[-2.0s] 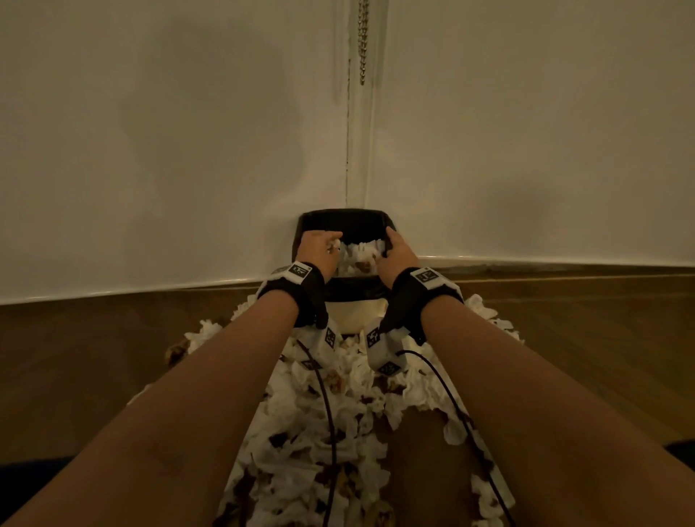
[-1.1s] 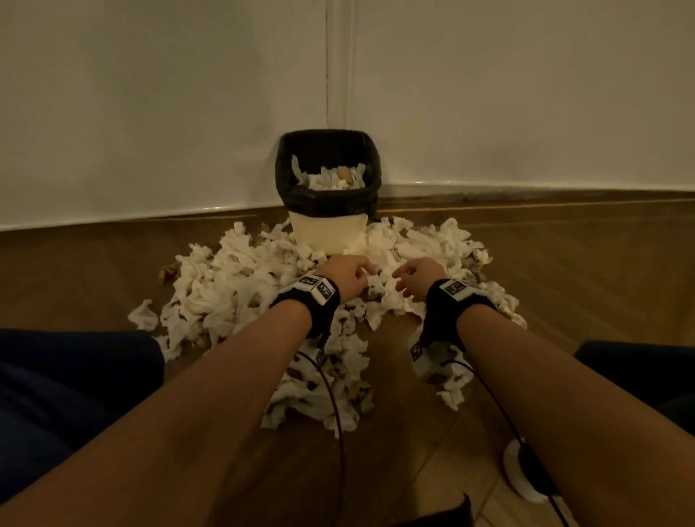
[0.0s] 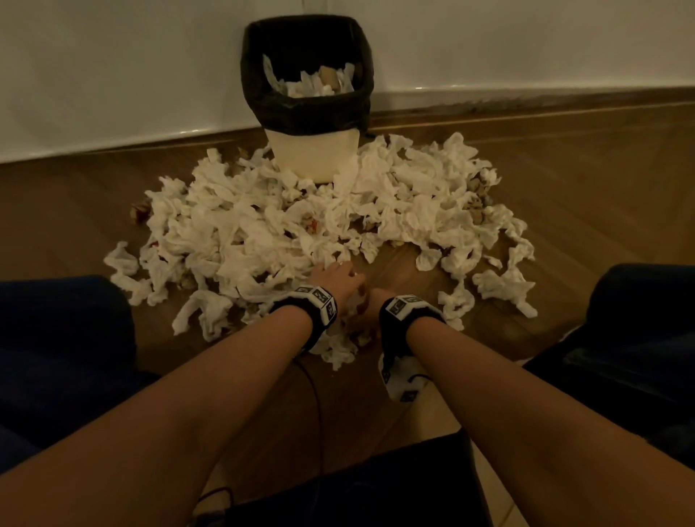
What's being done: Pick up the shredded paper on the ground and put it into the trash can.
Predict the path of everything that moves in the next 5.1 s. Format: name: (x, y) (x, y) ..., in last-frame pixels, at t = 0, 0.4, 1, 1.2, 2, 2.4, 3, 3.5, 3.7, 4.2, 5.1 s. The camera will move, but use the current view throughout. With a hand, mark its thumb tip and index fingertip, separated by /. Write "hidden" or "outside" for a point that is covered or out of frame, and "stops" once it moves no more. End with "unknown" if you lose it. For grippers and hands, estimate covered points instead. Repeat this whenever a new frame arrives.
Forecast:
small white paper scrap: hidden (352, 281) (354, 267) (346, 248) (317, 152) (274, 34) hidden hidden hidden hidden hidden
crumpled brown paper ball: hidden hidden hidden (390, 266) (381, 164) (360, 70) (341, 88) stops
crumpled white tissue wad: hidden hidden hidden hidden hidden hidden hidden hidden hidden (393, 216) (412, 226)
left hand: (343, 308)/(359, 284) (353, 304)/(355, 290) (334, 263)/(362, 261) (338, 255)/(357, 245) (319, 156)/(330, 151) (277, 21)/(292, 58) (281, 37)/(289, 57) (335, 174)/(348, 180) (351, 203)/(359, 206) (364, 236)/(372, 234) (364, 257)/(368, 246)
right hand: (343, 327)/(357, 319) (360, 323)/(366, 318) (383, 277)/(381, 285) (389, 249)/(384, 255) (387, 164)/(384, 147) (368, 71)/(361, 60) (381, 70)/(362, 81) (397, 194)/(383, 197) (392, 209)/(385, 208) (394, 229)/(391, 228) (419, 208)/(408, 209)

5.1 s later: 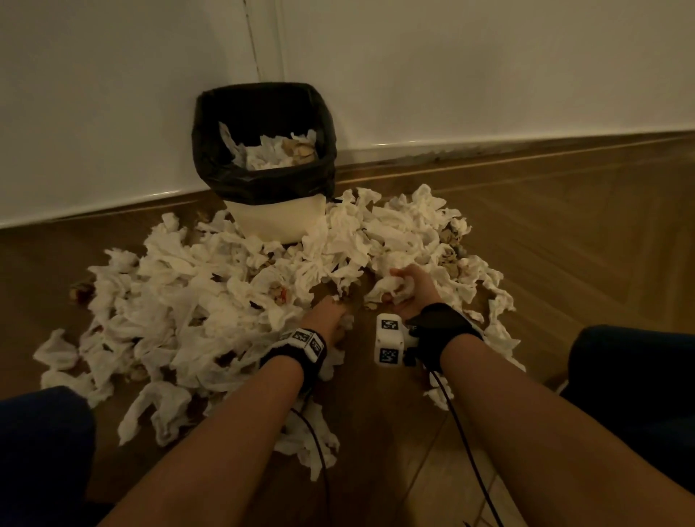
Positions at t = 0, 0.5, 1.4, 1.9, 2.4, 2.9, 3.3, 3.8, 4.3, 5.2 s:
crumpled white tissue piece: (344, 321) (310, 273) (282, 230) (244, 144) (237, 106) (253, 135) hidden hidden hidden hidden
crumpled white tissue wad: (389, 288) (384, 288) (362, 225) (318, 134) (281, 108) (288, 130) hidden hidden hidden hidden
small white tissue shred: hidden hidden hidden hidden hidden hidden hidden hidden (346, 293) (331, 278)
left hand: (341, 323)/(345, 310) (320, 280)/(330, 267) (284, 235)/(282, 209) (223, 126)/(236, 110) (229, 104)/(226, 86) (226, 100)/(252, 117) (317, 225)/(326, 232) (348, 293)/(355, 276) (347, 302)/(343, 283) (341, 281)/(326, 270)
right hand: (394, 270)/(383, 270) (388, 285)/(377, 272) (355, 232)/(353, 212) (318, 136)/(312, 124) (279, 113)/(279, 106) (330, 105)/(312, 114) (368, 193)/(352, 202) (382, 284)/(373, 283) (385, 293)/(374, 291) (376, 304)/(382, 293)

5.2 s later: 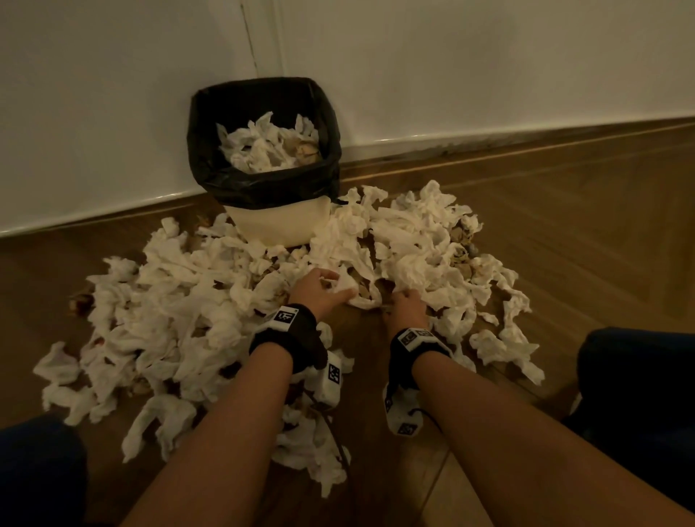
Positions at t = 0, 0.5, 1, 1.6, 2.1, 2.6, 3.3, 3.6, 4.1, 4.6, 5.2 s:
small white tissue shred: (340, 284) (324, 277) (320, 266) (315, 233) (285, 195) (214, 98) hidden hidden hidden hidden hidden
twisted white tissue strip: (404, 285) (401, 298) (414, 273) (398, 238) (394, 217) (316, 110) (304, 114) (308, 119) stops
left hand: (351, 287)/(335, 275) (322, 273)/(336, 273) (324, 264)/(335, 265) (326, 233)/(313, 223) (290, 201)/(294, 186) (204, 108)/(228, 89) (240, 77)/(243, 81) (297, 142)/(306, 161) (368, 288)/(370, 281) (367, 299)/(352, 285) (346, 272)/(349, 286)
right hand: (387, 309)/(392, 296) (405, 289)/(405, 291) (416, 276)/(400, 262) (397, 224)/(386, 226) (376, 193)/(363, 172) (315, 96)/(296, 75) (308, 97)/(302, 98) (374, 125)/(354, 131) (414, 275)/(402, 273) (414, 284)/(402, 284) (379, 315)/(377, 288)

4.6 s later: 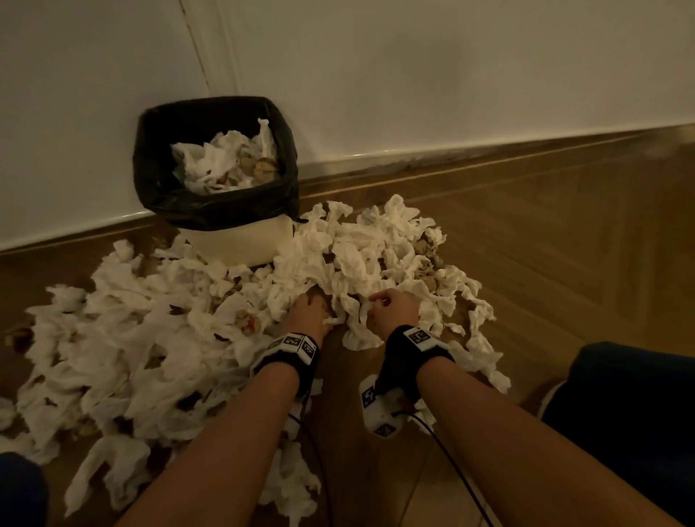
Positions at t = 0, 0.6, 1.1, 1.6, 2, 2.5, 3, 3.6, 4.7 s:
white and tan paper scraps: hidden (312, 293) (301, 298) (295, 283) (284, 250) (228, 133) (55, 27) outside (144, 115)
crumpled white tissue clump: hidden hidden (356, 319) (361, 294) (366, 254) (372, 115) outside outside (272, 122)
left hand: (334, 317)/(318, 303) (311, 291)/(315, 305) (307, 291)/(308, 291) (291, 292)/(293, 270) (283, 256)/(293, 239) (191, 111)/(219, 104) outside outside (154, 119)/(137, 106)
right hand: (379, 299)/(367, 300) (346, 333)/(344, 305) (362, 330)/(355, 311) (354, 298)/(348, 292) (367, 249)/(353, 233) (350, 96)/(320, 81) outside outside (275, 126)/(255, 120)

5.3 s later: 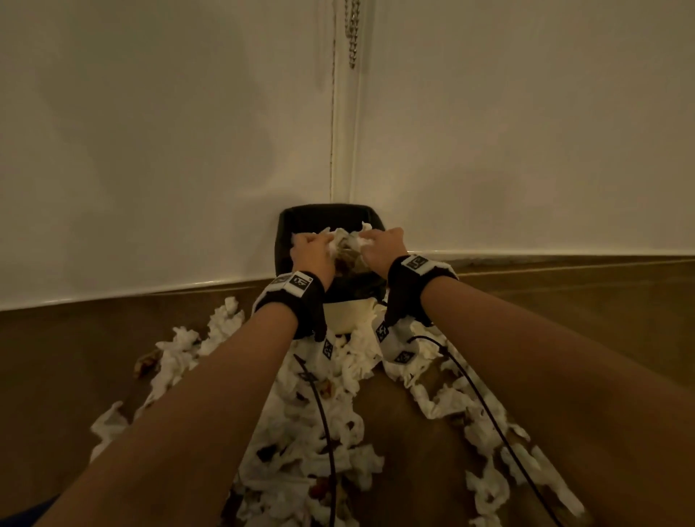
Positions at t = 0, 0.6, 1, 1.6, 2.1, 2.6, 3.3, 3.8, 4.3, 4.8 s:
white tissue shred: hidden hidden hidden (447, 400) (438, 397) (409, 415) (391, 374) (358, 312) (310, 237) hidden
torn white tissue piece: hidden hidden hidden (493, 453) (474, 488) (470, 474) (471, 435) (427, 348) (368, 240) hidden
left hand: (330, 250)/(330, 235) (382, 270)/(387, 259) (445, 381)/(450, 382) (446, 423)/(443, 402) (442, 424)/(438, 403) (409, 414)/(408, 404) (385, 377)/(391, 355) (349, 315)/(356, 299) (313, 239)/(315, 235) (335, 276)/(335, 272)
right hand: (361, 249)/(358, 243) (440, 280)/(422, 272) (500, 395)/(489, 383) (470, 473)/(485, 444) (476, 496)/(479, 466) (475, 480)/(469, 468) (451, 425)/(458, 442) (431, 344)/(415, 333) (364, 241)/(362, 240) (346, 290)/(345, 271)

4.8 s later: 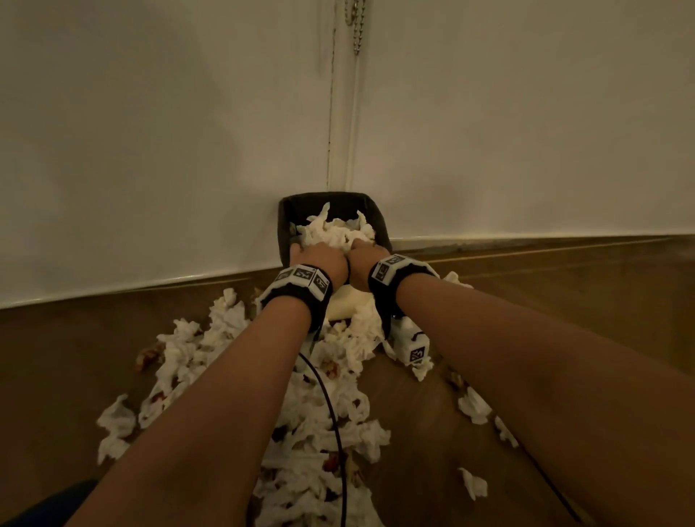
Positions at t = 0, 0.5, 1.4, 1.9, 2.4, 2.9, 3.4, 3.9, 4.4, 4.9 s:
small white paper scrap: (474, 484) (474, 484) (474, 484) (472, 471) (458, 408) (418, 343) (361, 260) (319, 213) (315, 212) hidden
ragged white tissue piece: hidden hidden (510, 423) (546, 434) (514, 414) (480, 351) (430, 282) (376, 210) (342, 206) (340, 229)
left hand: (338, 259)/(336, 256) (386, 266)/(382, 276) (483, 499)/(482, 473) (468, 470)/(464, 464) (457, 417)/(465, 410) (416, 347)/(427, 341) (362, 265)/(370, 253) (323, 212)/(327, 204) (312, 206)/(308, 191) (333, 254)/(341, 272)
right hand: (348, 273)/(345, 256) (411, 278)/(407, 275) (506, 418)/(511, 411) (499, 436)/(502, 428) (520, 396)/(513, 397) (484, 368)/(476, 359) (433, 282)/(440, 289) (367, 213)/(362, 206) (348, 184)/(349, 195) (397, 246)/(382, 255)

